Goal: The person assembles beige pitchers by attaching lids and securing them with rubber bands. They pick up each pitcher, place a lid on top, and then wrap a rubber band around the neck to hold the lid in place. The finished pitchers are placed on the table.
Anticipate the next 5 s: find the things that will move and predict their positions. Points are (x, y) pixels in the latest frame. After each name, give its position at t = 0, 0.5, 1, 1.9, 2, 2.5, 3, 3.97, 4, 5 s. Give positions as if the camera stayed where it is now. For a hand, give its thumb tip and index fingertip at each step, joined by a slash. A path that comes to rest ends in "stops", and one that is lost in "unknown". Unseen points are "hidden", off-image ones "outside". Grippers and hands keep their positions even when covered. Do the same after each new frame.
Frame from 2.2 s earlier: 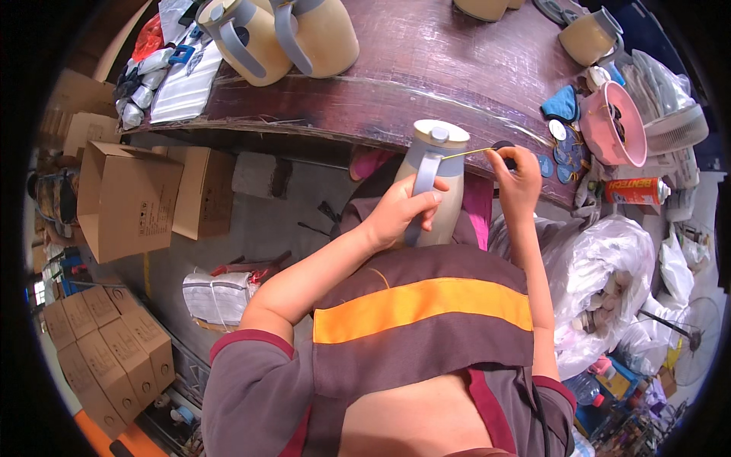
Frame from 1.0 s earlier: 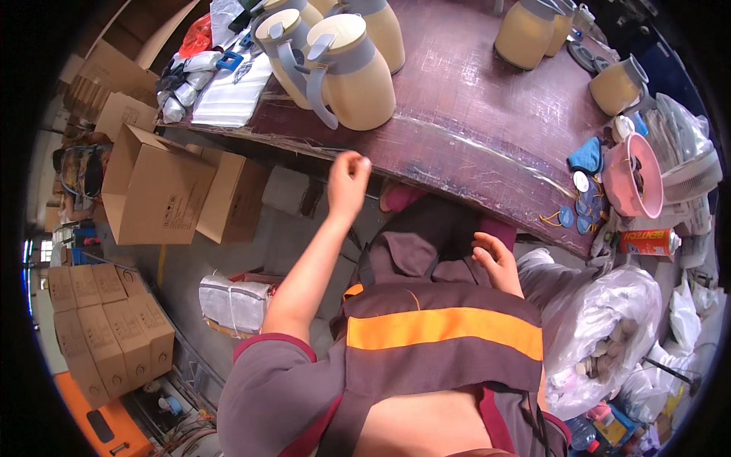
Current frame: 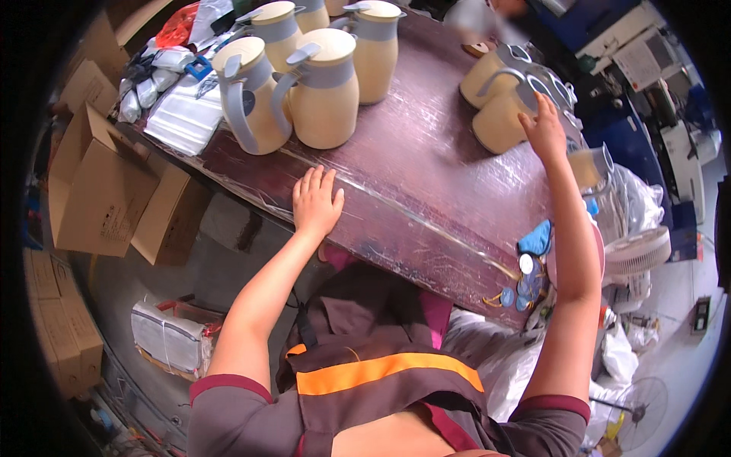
beige pitcher with grey handle: (507, 118) (506, 127) (463, 276) (404, 337) (408, 338) (411, 340) (410, 341) (388, 337) (388, 335) (395, 348)
cream lid with grey lever: hidden hidden hidden hidden hidden hidden (454, 334) (429, 352) (428, 352) (441, 337)
left hand: (339, 191)/(330, 170) (341, 192)/(331, 172) (429, 230)/(433, 228) (406, 318)/(414, 304) (413, 318)/(421, 305) (417, 320)/(424, 308) (414, 325)/(423, 311) (407, 298)/(411, 290) (410, 294)/(412, 287) (410, 310)/(412, 300)
right hand: (524, 114)/(538, 93) (515, 132)/(524, 123) (515, 297)/(523, 288) (514, 379)/(522, 380) (514, 377)/(522, 378) (540, 385)/(545, 389) (446, 352)/(470, 334) (420, 358)/(415, 342) (419, 358)/(413, 344) (428, 348)/(438, 320)

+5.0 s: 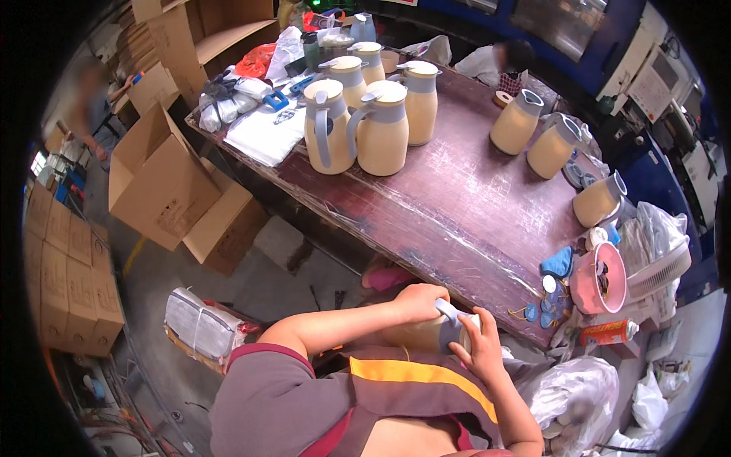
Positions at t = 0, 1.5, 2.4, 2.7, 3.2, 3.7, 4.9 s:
beige pitcher with grey handle: (425, 331) (510, 311) (480, 304) (482, 300) (482, 300) (474, 303) (425, 305)
cream lid with grey lever: (467, 334) (483, 279) (477, 279) (481, 280) (481, 280) (486, 279) (443, 267)
round blue tag with elastic band: (531, 313) (531, 313) (430, 311) (428, 288) (446, 317) (450, 319) (455, 308)
left hand: (441, 311)/(444, 304) (458, 315)/(445, 322) (434, 314)/(437, 304) (432, 287)/(430, 286) (437, 314)/(452, 312) (439, 311)/(435, 311) (417, 283)/(410, 272)
right hand: (454, 345)/(465, 315) (506, 308)/(519, 299) (453, 316)/(451, 308) (475, 327)/(468, 324) (447, 327)/(454, 298) (436, 330)/(458, 303) (452, 313)/(448, 311)

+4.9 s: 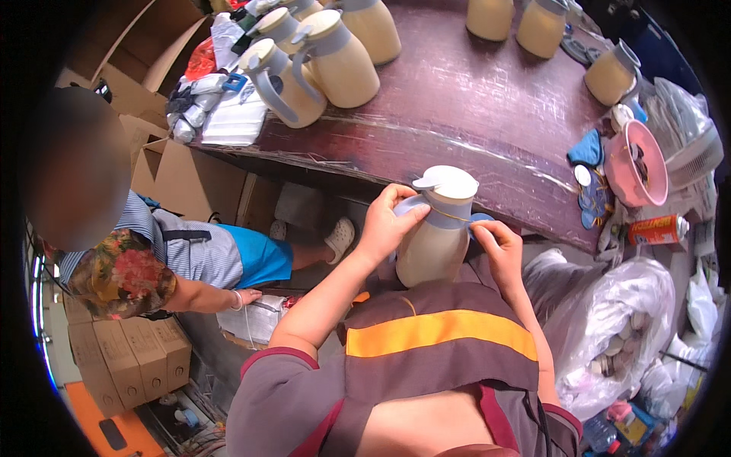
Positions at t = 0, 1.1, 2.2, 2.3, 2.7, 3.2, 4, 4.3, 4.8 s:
beige pitcher with grey handle: (436, 232) (364, 102) (332, 85) stops
beige pitcher with grey handle: (490, 16) (490, 16) (490, 16) (490, 16) (490, 16) (490, 16) (490, 16) (455, 108) (460, 179)
cream lid with grey lever: (449, 182) (340, 61) (303, 47) stops
round blue tag with elastic band: (481, 223) (357, 98) hidden hidden hidden hidden hidden hidden hidden
left hand: (425, 208)/(416, 197) (351, 127)/(341, 118) (374, 142)/(376, 136) (374, 142)/(376, 136) (374, 141)/(376, 135) (375, 141)/(377, 134) (379, 140)/(381, 136) (380, 140)/(381, 136) (380, 129)/(382, 127)
right hand: (476, 232)/(472, 230) (482, 253)/(474, 245) (538, 188)/(539, 183) (538, 187)/(539, 182) (538, 187)/(541, 180) (539, 187)/(542, 178) (513, 138)/(520, 119) (446, 93)/(450, 69) (513, 180)/(513, 169)

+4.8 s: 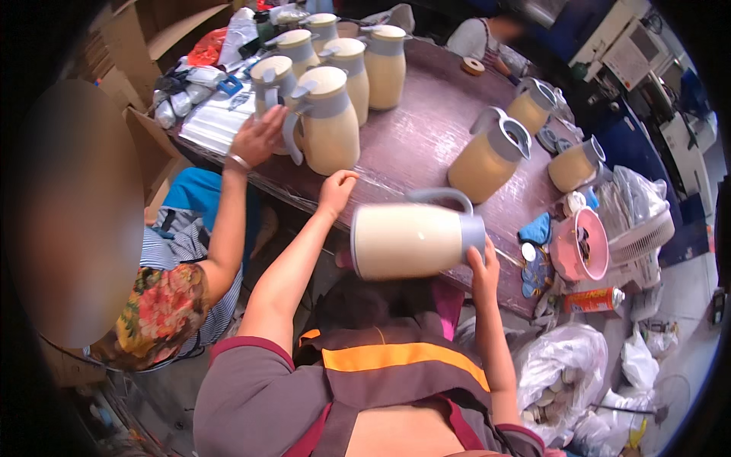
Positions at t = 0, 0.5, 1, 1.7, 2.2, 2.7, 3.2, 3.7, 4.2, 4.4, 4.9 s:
beige pitcher with grey handle: (413, 241) (418, 295) (420, 295) (416, 296) (406, 301) (405, 306) (409, 302) (412, 300) (400, 295) (398, 297) (406, 300)
cream lid with grey lever: hidden hidden hidden hidden (457, 302) (454, 308) (456, 300) (451, 301) (434, 291) (431, 291) (460, 291)
left hand: (360, 181)/(361, 179) (424, 268)/(423, 263) (427, 299)/(428, 285) (433, 303)/(432, 288) (425, 325)/(422, 311) (417, 323)/(421, 309) (418, 320)/(418, 307) (415, 308)/(415, 297) (412, 262)/(413, 253) (417, 267)/(421, 259) (443, 327)/(433, 327)
right hand: (471, 253)/(472, 243) (526, 318)/(533, 305) (520, 365)/(528, 366) (526, 391)/(540, 387) (447, 323)/(467, 301) (437, 322)/(459, 285) (441, 304)/(465, 276) (443, 305)/(450, 281) (419, 333)/(433, 292) (414, 327)/(415, 292) (449, 293)/(459, 267)

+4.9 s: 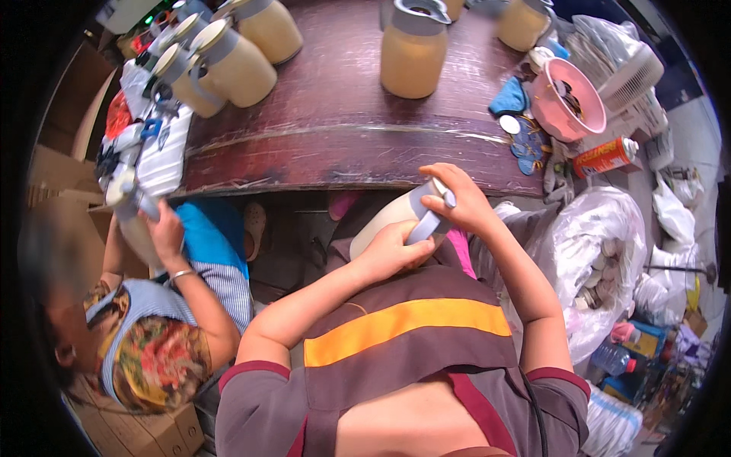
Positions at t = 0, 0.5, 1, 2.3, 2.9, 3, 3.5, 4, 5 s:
beige pitcher with grey handle: (397, 226) (406, 206) (398, 211) (391, 211) (376, 217) (351, 200) (241, 107) (219, 170) (324, 88)
beige pitcher with grey handle: (412, 51) (412, 51) (412, 51) (412, 51) (412, 51) (412, 51) (412, 51) (416, 51) (392, 102)
cream lid with grey lever: (441, 194) (414, 158) (410, 160) (397, 164) (377, 156) (339, 130) (213, 74) (183, 149) (333, 143)
round blue tag with elastic band: (509, 125) (510, 124) (434, 191) (457, 167) (382, 188) (316, 186) hidden hidden hidden
left hand: (434, 244)/(425, 248) (413, 216)/(414, 222) (391, 202)/(401, 204) (397, 226)/(399, 218) (375, 210)/(377, 203) (342, 202)/(344, 204) (261, 142)/(258, 141) (315, 193)/(319, 191) (300, 138)/(300, 121)
right hand: (428, 202)/(428, 169) (506, 130)/(523, 121) (452, 185)/(445, 184) (444, 186)/(455, 187) (429, 226)/(427, 215) (427, 231)/(424, 217) (425, 219)/(421, 204) (439, 36)/(445, 16) (420, 89)/(422, 82)

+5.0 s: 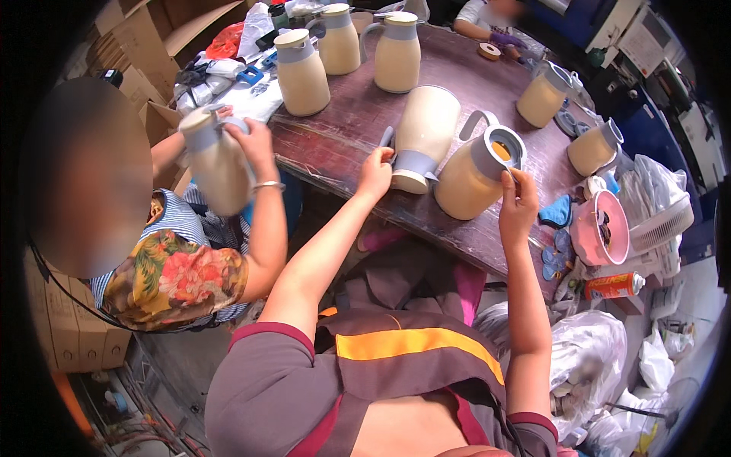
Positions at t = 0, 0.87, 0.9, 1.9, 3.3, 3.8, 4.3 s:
beige pitcher with grey handle: (423, 135) (358, 90) (354, 87) (226, 156) stops
beige pitcher with grey handle: (476, 175) (485, 186) (482, 185) (440, 277) (437, 285) (428, 286) (427, 281)
cream lid with grey lever: (409, 183) (351, 47) (348, 46) (201, 130) stops
cream lid with grey lever: hidden hidden hidden hidden (480, 289) (464, 286) (468, 283)
left hand: (382, 164)/(388, 151) (353, 80)/(342, 80) (352, 81)/(338, 75) (447, 262)/(452, 249) (433, 280)/(444, 268) (429, 268)/(441, 255) (432, 272)/(437, 259)
right hand: (504, 176)/(507, 171) (519, 203)/(520, 198) (519, 204)/(520, 199) (540, 380)/(538, 380) (502, 286)/(497, 277) (449, 297)/(473, 262) (452, 295)/(465, 259)

